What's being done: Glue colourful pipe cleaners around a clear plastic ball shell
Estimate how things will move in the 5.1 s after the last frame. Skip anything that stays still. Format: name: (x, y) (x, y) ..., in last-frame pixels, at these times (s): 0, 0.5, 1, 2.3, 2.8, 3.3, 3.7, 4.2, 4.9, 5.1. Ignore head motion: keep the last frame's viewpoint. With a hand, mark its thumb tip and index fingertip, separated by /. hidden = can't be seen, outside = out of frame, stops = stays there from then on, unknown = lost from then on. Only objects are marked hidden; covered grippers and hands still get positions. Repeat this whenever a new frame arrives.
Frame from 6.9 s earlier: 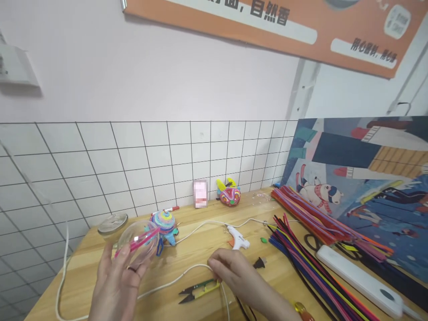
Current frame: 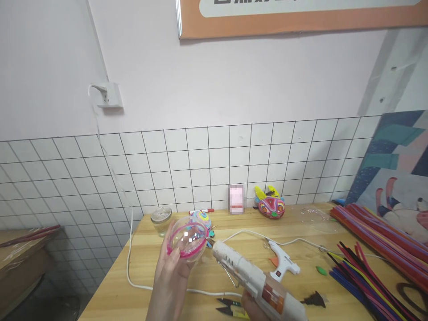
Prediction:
clear plastic ball shell with pink trim: (187, 241) (164, 234) (168, 233) (156, 233) (162, 232) (171, 235) (187, 238) (205, 250) (219, 255) (219, 256)
large white hot glue gun: hidden (248, 287) hidden outside outside outside outside hidden hidden hidden
blue pipe cleaner: hidden hidden hidden hidden hidden hidden (352, 241) (263, 288) (266, 284) (266, 286)
left hand: (177, 239)/(176, 219) (157, 229)/(163, 219) (163, 227)/(168, 224) (144, 230)/(154, 223) (152, 228)/(161, 224) (163, 229)/(171, 225) (179, 233)/(184, 221) (200, 244)/(199, 231) (212, 250)/(205, 227) (210, 253)/(204, 227)

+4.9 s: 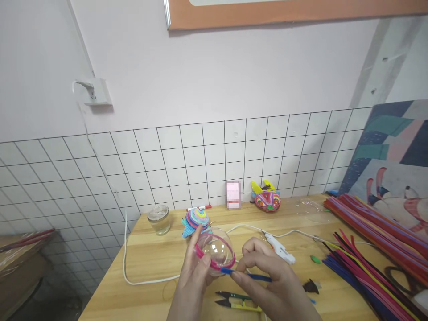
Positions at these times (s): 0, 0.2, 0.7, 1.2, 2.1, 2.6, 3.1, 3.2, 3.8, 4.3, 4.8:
blue pipe cleaner: (261, 278) (261, 280) (264, 283) (263, 284) (265, 285) (265, 285) (263, 274) (262, 279) (256, 268) (255, 270) (231, 274)
left hand: (207, 248)/(201, 225) (206, 250)/(200, 225) (224, 283)/(202, 226) (225, 278)/(199, 225) (221, 274)/(207, 229) (221, 268)/(206, 228) (210, 258)/(196, 225) (211, 257)/(197, 225) (212, 258)/(201, 226) (214, 260)/(205, 226) (214, 261)/(208, 230)
right hand: (234, 270)/(237, 282) (234, 270)/(235, 279) (236, 274)/(233, 284) (236, 276)/(234, 286) (237, 275)/(233, 283) (237, 274)/(233, 282) (238, 277)/(232, 276) (238, 272)/(234, 280) (236, 265)/(234, 273) (235, 270)/(241, 275) (233, 273)/(245, 272)

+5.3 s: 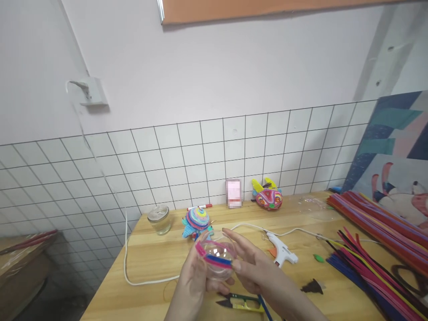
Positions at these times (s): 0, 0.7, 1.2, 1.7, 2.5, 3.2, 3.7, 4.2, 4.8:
clear plastic ball shell with pink trim: (218, 257) (210, 259) (212, 256) (211, 257) (224, 243) (215, 262) (216, 260) (214, 263) (218, 255)
blue pipe cleaner: (227, 264) (217, 272) (217, 266) (217, 265) (240, 249) (233, 287) (227, 279) (233, 290) (238, 276)
left hand: (202, 253)/(210, 234) (196, 249)/(211, 237) (187, 249)/(211, 234) unknown
right hand: (230, 259)/(222, 230) (220, 270)/(217, 237) (220, 264)/(222, 235) (220, 262)/(225, 231) (235, 241)/(232, 227) (227, 280)/(235, 234) (230, 274)/(235, 231) (221, 281)/(235, 238) (227, 267)/(239, 229)

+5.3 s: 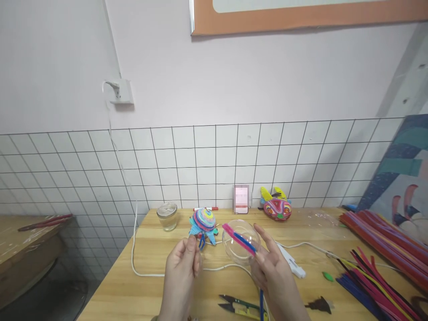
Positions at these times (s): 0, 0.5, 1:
clear plastic ball shell with pink trim: (240, 243) (229, 252) (229, 254)
blue pipe cleaner: (253, 251) (234, 266) (227, 264)
left hand: (194, 235)/(196, 259) (222, 251)/(213, 223) (233, 261)/(208, 223)
right hand: (253, 246)/(252, 226) (240, 261)/(248, 233) (238, 263)/(245, 235)

